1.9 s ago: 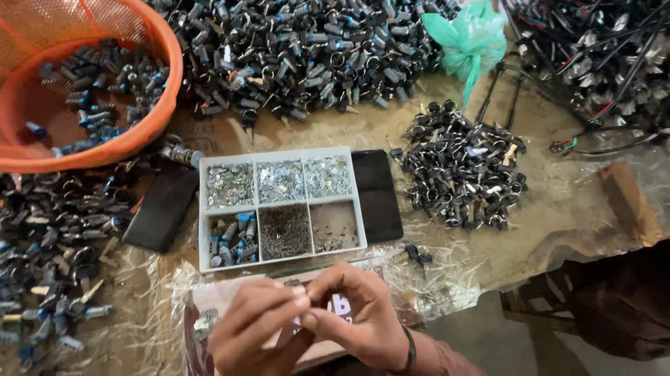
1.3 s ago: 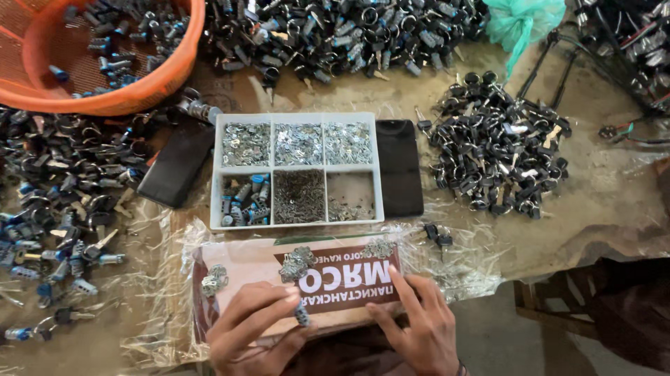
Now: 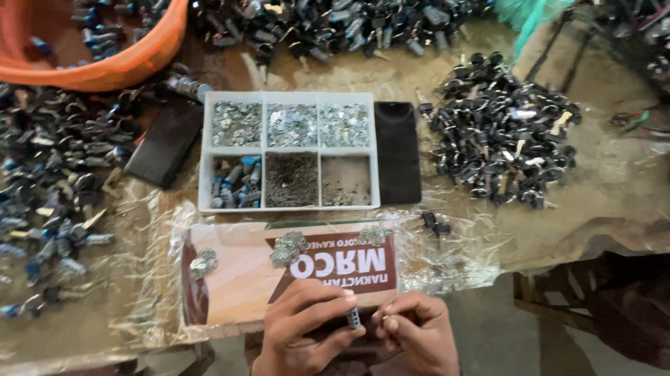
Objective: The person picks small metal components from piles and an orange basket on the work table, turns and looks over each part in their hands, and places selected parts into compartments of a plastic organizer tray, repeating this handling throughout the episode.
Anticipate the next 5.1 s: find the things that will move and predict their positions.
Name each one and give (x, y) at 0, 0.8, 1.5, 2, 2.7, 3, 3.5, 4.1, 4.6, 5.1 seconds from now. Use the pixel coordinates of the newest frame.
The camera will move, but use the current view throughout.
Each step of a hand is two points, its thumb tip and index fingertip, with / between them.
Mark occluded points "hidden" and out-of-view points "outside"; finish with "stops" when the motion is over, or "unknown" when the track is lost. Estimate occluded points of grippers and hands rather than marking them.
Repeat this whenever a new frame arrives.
blue-capped lock cylinder: (354, 316) (549, 369) outside outside outside outside outside outside outside (637, 330)
left hand: (357, 331)/(349, 300) outside/(554, 350) outside outside outside outside outside outside outside (636, 341)/(639, 322)
right hand: (385, 317)/(387, 308) (560, 366)/(567, 361) outside (659, 374)/(658, 341) outside outside outside outside outside/(656, 313) (635, 330)/(643, 309)

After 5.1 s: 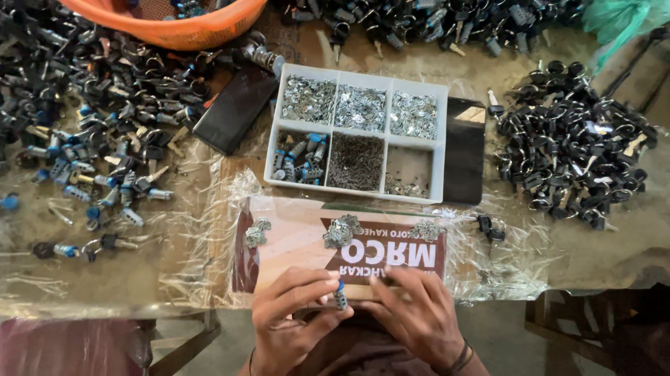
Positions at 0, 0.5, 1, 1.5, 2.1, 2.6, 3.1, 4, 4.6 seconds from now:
blue-capped lock cylinder: (340, 296) (337, 322) (365, 339) (402, 343) (340, 291) (333, 290) (326, 310) (350, 327) (351, 327)
left hand: (345, 311)/(334, 283) (338, 339)/(333, 304) (365, 352)/(361, 321) (401, 359)/(398, 331) (345, 305)/(334, 279) (335, 300)/(327, 277) (331, 324)/(321, 299) (351, 339)/(345, 315) (351, 337)/(345, 319)
right hand: (370, 304)/(376, 278) (357, 343)/(362, 333) (394, 341)/(400, 335) (408, 349)/(414, 341) (356, 262)/(361, 236) (341, 286)/(350, 243) (350, 330)/(359, 323) (365, 333)/(373, 328) (365, 329)/(371, 316)

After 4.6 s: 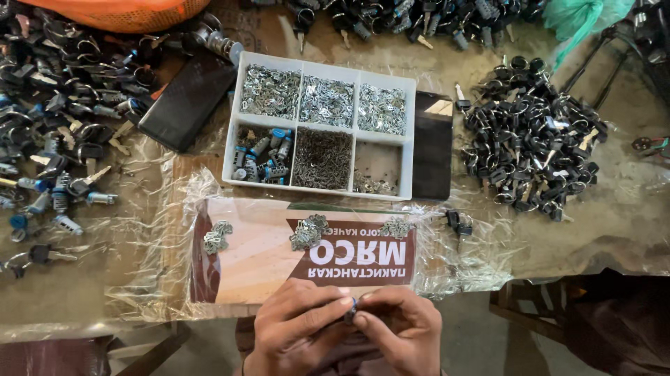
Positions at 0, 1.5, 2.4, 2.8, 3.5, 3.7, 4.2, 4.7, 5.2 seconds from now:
blue-capped lock cylinder: (351, 311) outside outside outside outside outside outside outside (330, 351)
left hand: (351, 324)/(344, 301) outside/(335, 369) outside outside outside outside outside outside/(322, 373) (320, 364)/(326, 347)
right hand: (363, 314)/(369, 299) (380, 368)/(379, 361) outside outside outside/(349, 338) outside outside outside/(344, 368) (373, 341)/(378, 323)

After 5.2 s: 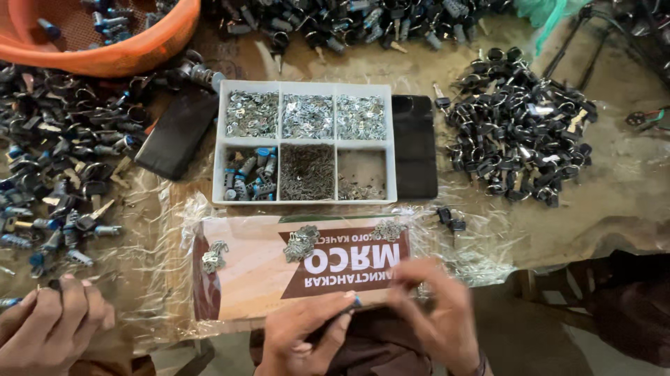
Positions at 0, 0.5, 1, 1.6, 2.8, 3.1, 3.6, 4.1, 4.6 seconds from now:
blue-capped lock cylinder: (352, 303) (343, 281) (344, 286) (332, 297) (312, 288) (320, 290) (329, 287) (330, 284) hidden
black-headed keys on a ring: (451, 219) (457, 237) (392, 283) (364, 289) (352, 281) (344, 284) (353, 281) (348, 278) hidden
left hand: (343, 317)/(347, 297) (344, 291)/(343, 271) (344, 292)/(344, 275) (333, 301)/(329, 289) (310, 292)/(307, 282) (323, 298)/(307, 287) (322, 293)/(309, 277) (334, 290)/(322, 278) (278, 293)/(256, 277)
right hand: (394, 293)/(396, 276) (459, 242)/(460, 229) (389, 289)/(392, 271) (360, 295)/(362, 279) (348, 286)/(352, 268) (342, 291)/(344, 271) (357, 285)/(355, 268) (350, 287)/(349, 273) (348, 96)/(350, 75)

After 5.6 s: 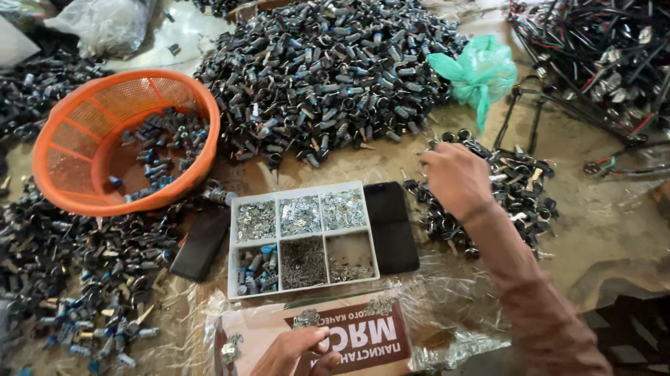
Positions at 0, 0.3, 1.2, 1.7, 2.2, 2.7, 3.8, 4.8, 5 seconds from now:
black-headed keys on a ring: (429, 153) (473, 230) (420, 285) (431, 286) (526, 323) stops
blue-capped lock cylinder: hidden hidden (249, 260) (312, 312) (355, 322) (334, 325) (258, 316) (234, 351) (234, 368)
left hand: (336, 347)/(322, 329) (326, 340)/(318, 326) (255, 265)/(252, 259) (304, 318)/(304, 301) (351, 341)/(338, 311) (329, 334)/(316, 307) (274, 323)/(250, 299) (254, 358)/(226, 333) (250, 374)/(220, 352)
right hand: (426, 165)/(423, 162) (482, 241)/(477, 235) (420, 293)/(416, 278) (434, 295)/(443, 279) (374, 331)/(377, 321) (349, 324)/(342, 302) (295, 302)/(296, 301) (279, 315)/(281, 300) (273, 330)/(273, 318)

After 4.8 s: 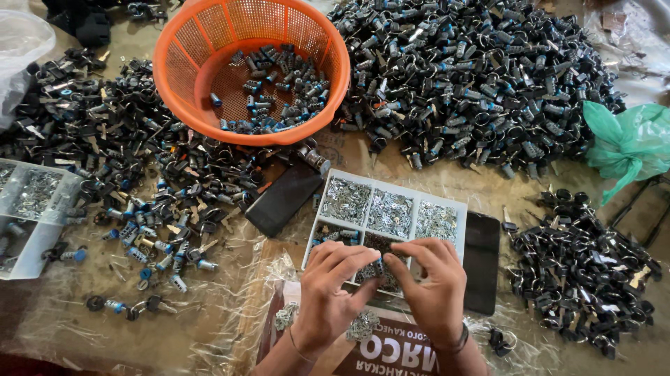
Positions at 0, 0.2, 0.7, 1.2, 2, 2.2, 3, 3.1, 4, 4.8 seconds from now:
blue-capped lock cylinder: (370, 268) (370, 280) (360, 304) (354, 333) (353, 348) (360, 357) outside outside outside outside
left hand: (377, 280)/(375, 254) (374, 290)/(370, 265) (370, 315)/(362, 288) (364, 344)/(357, 319) (358, 350)/(360, 331) (365, 366)/(363, 342) outside outside outside outside
right hand: (392, 258)/(397, 248) (382, 267)/(385, 258) (386, 285)/(390, 277) (379, 330)/(379, 325) (373, 337)/(375, 330) (383, 347)/(383, 340) outside/(370, 371) outside outside outside

